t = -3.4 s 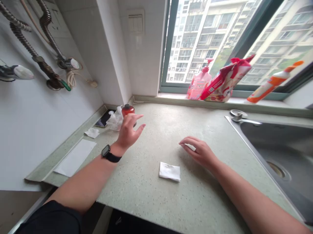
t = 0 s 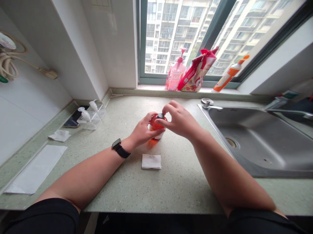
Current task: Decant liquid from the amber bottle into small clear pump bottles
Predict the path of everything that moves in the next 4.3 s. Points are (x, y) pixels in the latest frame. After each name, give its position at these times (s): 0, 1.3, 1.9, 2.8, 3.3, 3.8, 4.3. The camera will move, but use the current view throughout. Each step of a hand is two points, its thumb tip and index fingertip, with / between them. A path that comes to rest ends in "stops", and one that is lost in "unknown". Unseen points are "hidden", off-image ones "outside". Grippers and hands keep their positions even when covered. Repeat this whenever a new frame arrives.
amber bottle: (157, 129) (160, 127) (160, 127) (157, 127) (163, 122) (169, 117) (171, 115)
black screw cap: (160, 116) (182, 113) (177, 118) hidden hidden (179, 123) (179, 123)
small clear square bottle: (89, 122) (89, 122) (89, 122) (89, 122) (88, 123) (87, 123) (105, 120)
white pump head with tube: (84, 113) (84, 113) (84, 113) (84, 113) (83, 112) (82, 111) (101, 109)
left hand: (165, 131)/(159, 116) (164, 131)/(158, 116) (164, 131)/(158, 116) (147, 110)/(149, 103) (96, 80)/(87, 68) (90, 114)/(85, 108) (108, 111)/(106, 110)
right hand: (158, 120)/(164, 117) (177, 119)/(177, 116) (177, 122)/(174, 118) (161, 129)/(157, 106) (164, 123)/(164, 103) (168, 115)/(173, 99) (190, 94)/(186, 93)

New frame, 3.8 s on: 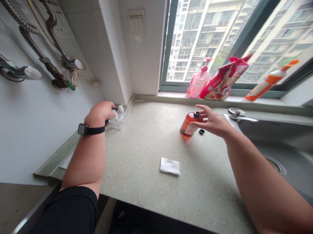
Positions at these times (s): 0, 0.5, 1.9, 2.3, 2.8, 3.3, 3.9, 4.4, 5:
small clear square bottle: (115, 123) (131, 122) (171, 133) (171, 133) (170, 128) (172, 125) (173, 123) (172, 125) (171, 125)
white pump head with tube: (113, 113) (130, 112) (177, 124) (176, 124) (177, 120) (178, 116) (179, 113) (183, 117) (181, 117)
left hand: (118, 116)/(115, 111) (134, 114)/(132, 113) (170, 142)/(175, 126) (169, 142)/(174, 125) (172, 139)/(174, 121) (172, 133)/(169, 115) (175, 132)/(170, 114) (176, 136)/(172, 118) (176, 136)/(173, 120)
right hand: (190, 122)/(195, 107) (216, 104)/(212, 102) (172, 133)/(172, 127) (174, 132)/(170, 125) (172, 131)/(170, 122) (180, 120)/(179, 116) (181, 119)/(181, 112) (176, 124)/(178, 110) (175, 126)/(174, 119)

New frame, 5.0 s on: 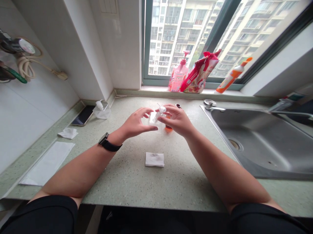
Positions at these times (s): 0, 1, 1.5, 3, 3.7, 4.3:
white pump head with tube: (162, 110) (178, 118) (204, 104) (198, 124) stops
left hand: (159, 130)/(155, 114) (156, 128)/(152, 113) (154, 127)/(152, 112) (153, 128)/(149, 118) (152, 127)/(147, 116) (150, 129)/(147, 116)
right hand: (157, 119)/(156, 113) (174, 123)/(172, 117) (199, 108)/(194, 104) (181, 122)/(180, 110) (167, 122)/(169, 107) (162, 124)/(166, 109)

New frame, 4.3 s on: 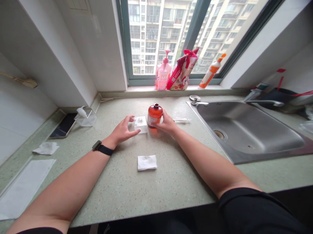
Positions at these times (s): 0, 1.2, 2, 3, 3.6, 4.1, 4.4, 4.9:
left hand: (140, 131)/(135, 118) (145, 133)/(139, 120) stops
right hand: (151, 124)/(154, 109) (159, 119)/(156, 108) (161, 118)/(156, 108) stops

